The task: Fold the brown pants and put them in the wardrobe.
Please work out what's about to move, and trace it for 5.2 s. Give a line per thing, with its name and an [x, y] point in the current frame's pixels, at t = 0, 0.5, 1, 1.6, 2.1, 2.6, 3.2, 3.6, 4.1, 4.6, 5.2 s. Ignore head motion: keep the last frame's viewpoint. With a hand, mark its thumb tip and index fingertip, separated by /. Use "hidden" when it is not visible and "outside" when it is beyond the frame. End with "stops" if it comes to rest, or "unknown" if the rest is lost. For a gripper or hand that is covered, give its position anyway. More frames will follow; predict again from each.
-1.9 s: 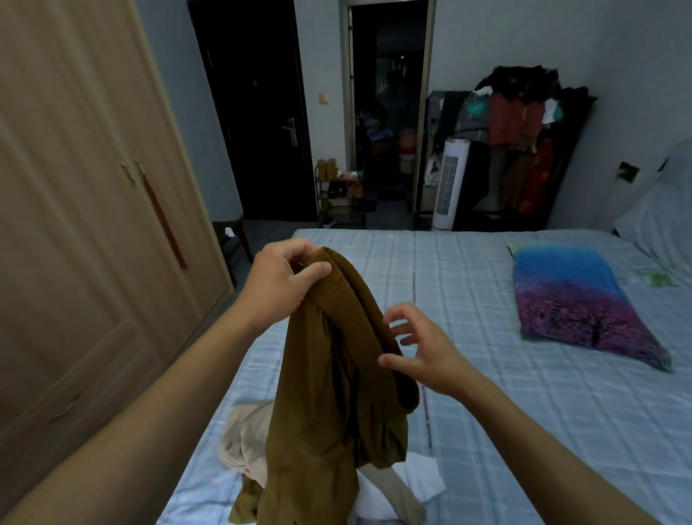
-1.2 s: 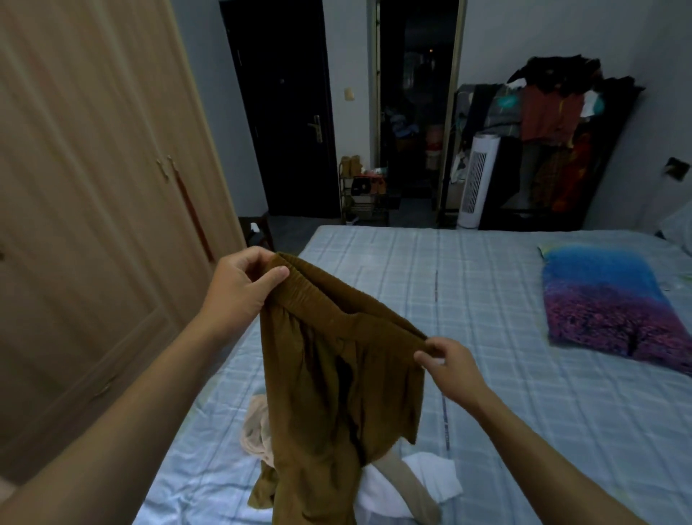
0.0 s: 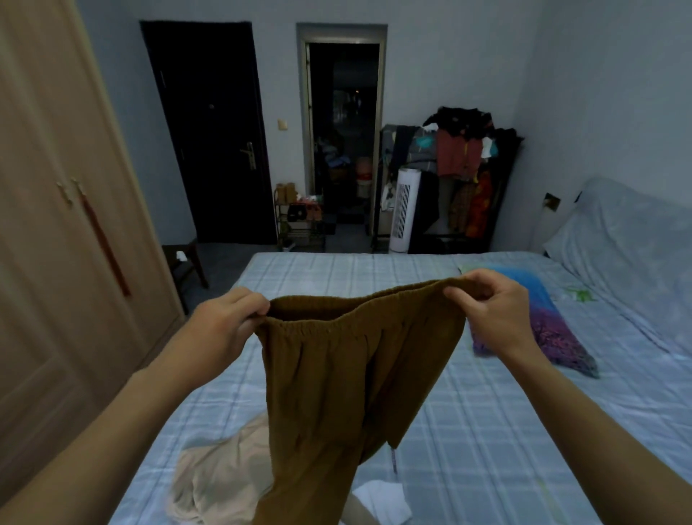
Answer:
brown pants: [335, 390] [308, 418] [318, 496] outside hidden outside outside outside outside outside hidden
left hand: [259, 317]/[266, 318] [224, 329]/[224, 336] [235, 386]/[217, 393] [386, 167]/[353, 149] [601, 199]/outside [467, 299]/[567, 363] [512, 410]/[500, 389] [460, 335]/[464, 319] [508, 386]/[508, 361] [624, 439]/[633, 314] unknown
right hand: [447, 289]/[451, 286] [426, 339]/[422, 330] [475, 399]/[487, 397] outside unknown

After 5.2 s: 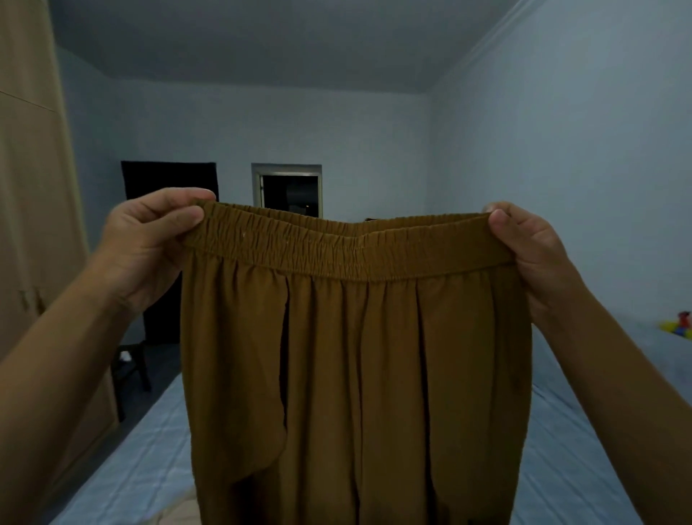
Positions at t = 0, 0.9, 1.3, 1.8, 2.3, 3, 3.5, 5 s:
brown pants: [357, 379] [319, 404] [323, 414] [335, 443] [340, 473] [336, 447] [312, 479] outside
left hand: [198, 213]/[209, 197] [280, 335]/[283, 330] [287, 361]/[289, 356] [301, 399]/[304, 396] [307, 432]/[300, 426] [350, 403]/[349, 408] [296, 439]/[287, 435] outside
right hand: [491, 211]/[484, 213] [374, 340]/[376, 337] [371, 361]/[369, 357] [376, 400]/[376, 401] [365, 430]/[373, 430] [344, 414]/[346, 411] [324, 439]/[322, 436] outside

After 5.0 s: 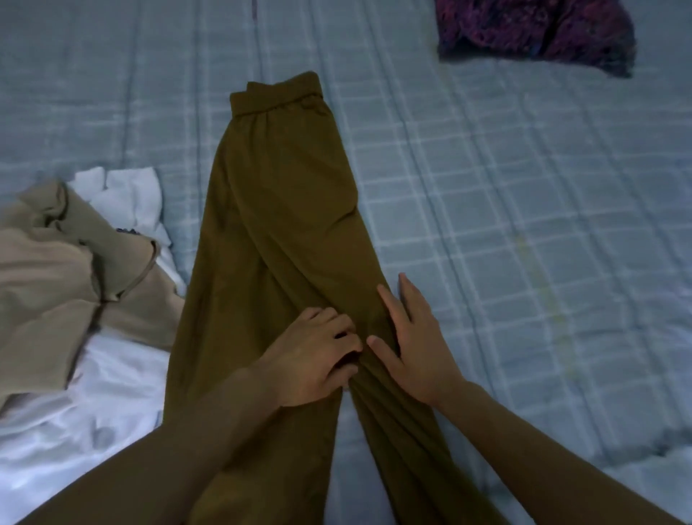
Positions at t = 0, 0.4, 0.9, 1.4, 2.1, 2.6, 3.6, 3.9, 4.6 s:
brown pants: [287, 303] [293, 315] [278, 366] [235, 427] [205, 427] [216, 413] [221, 425] [232, 428] [223, 439]
left hand: [358, 369]/[361, 348] [369, 406]/[393, 385] [335, 452]/[349, 444] outside outside outside outside outside outside
right hand: [369, 334]/[384, 285] [403, 398]/[409, 374] outside outside outside outside outside outside outside

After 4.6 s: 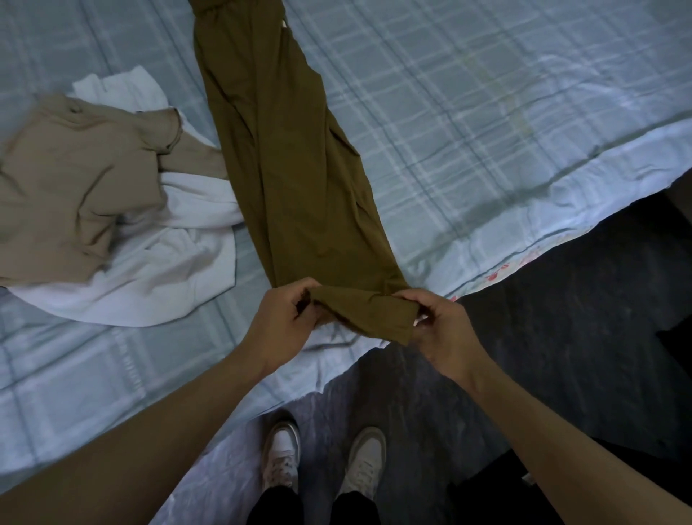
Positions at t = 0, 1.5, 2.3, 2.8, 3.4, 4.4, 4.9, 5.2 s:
brown pants: [303, 184] hidden outside outside [263, 90] [285, 157] [274, 133] [271, 134]

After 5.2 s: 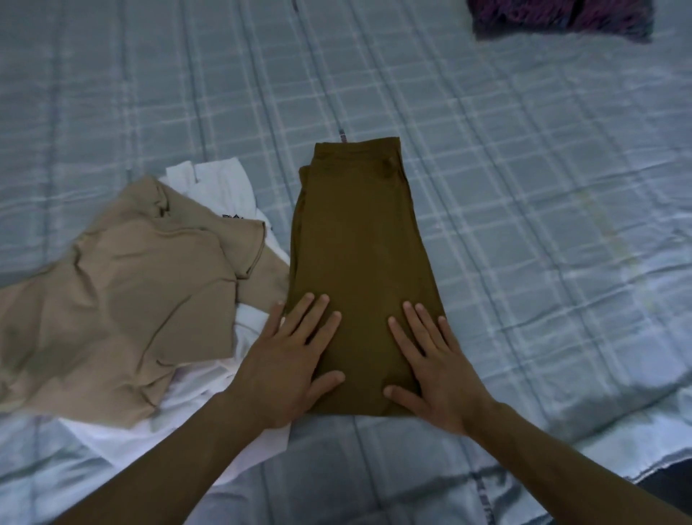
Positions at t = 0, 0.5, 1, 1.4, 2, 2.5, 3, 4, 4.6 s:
brown pants: [360, 276] [366, 278] [363, 245] [365, 225] [358, 203] [357, 200] [354, 205] [357, 197] [357, 170]
left hand: [344, 370]/[337, 313] [332, 401]/[353, 366] [327, 303]/[336, 302] [308, 228]/[318, 225] [301, 155]/[303, 158] [349, 202]/[338, 172] [345, 195]/[327, 158] [316, 270]/[335, 236] [297, 209]/[313, 187]
right hand: [381, 387]/[394, 318] [390, 397]/[371, 331] [417, 347]/[422, 339] [422, 236]/[423, 241] [389, 148]/[390, 145] [350, 202]/[359, 171] [358, 192]/[372, 156] [396, 249]/[375, 221] [409, 192]/[390, 187]

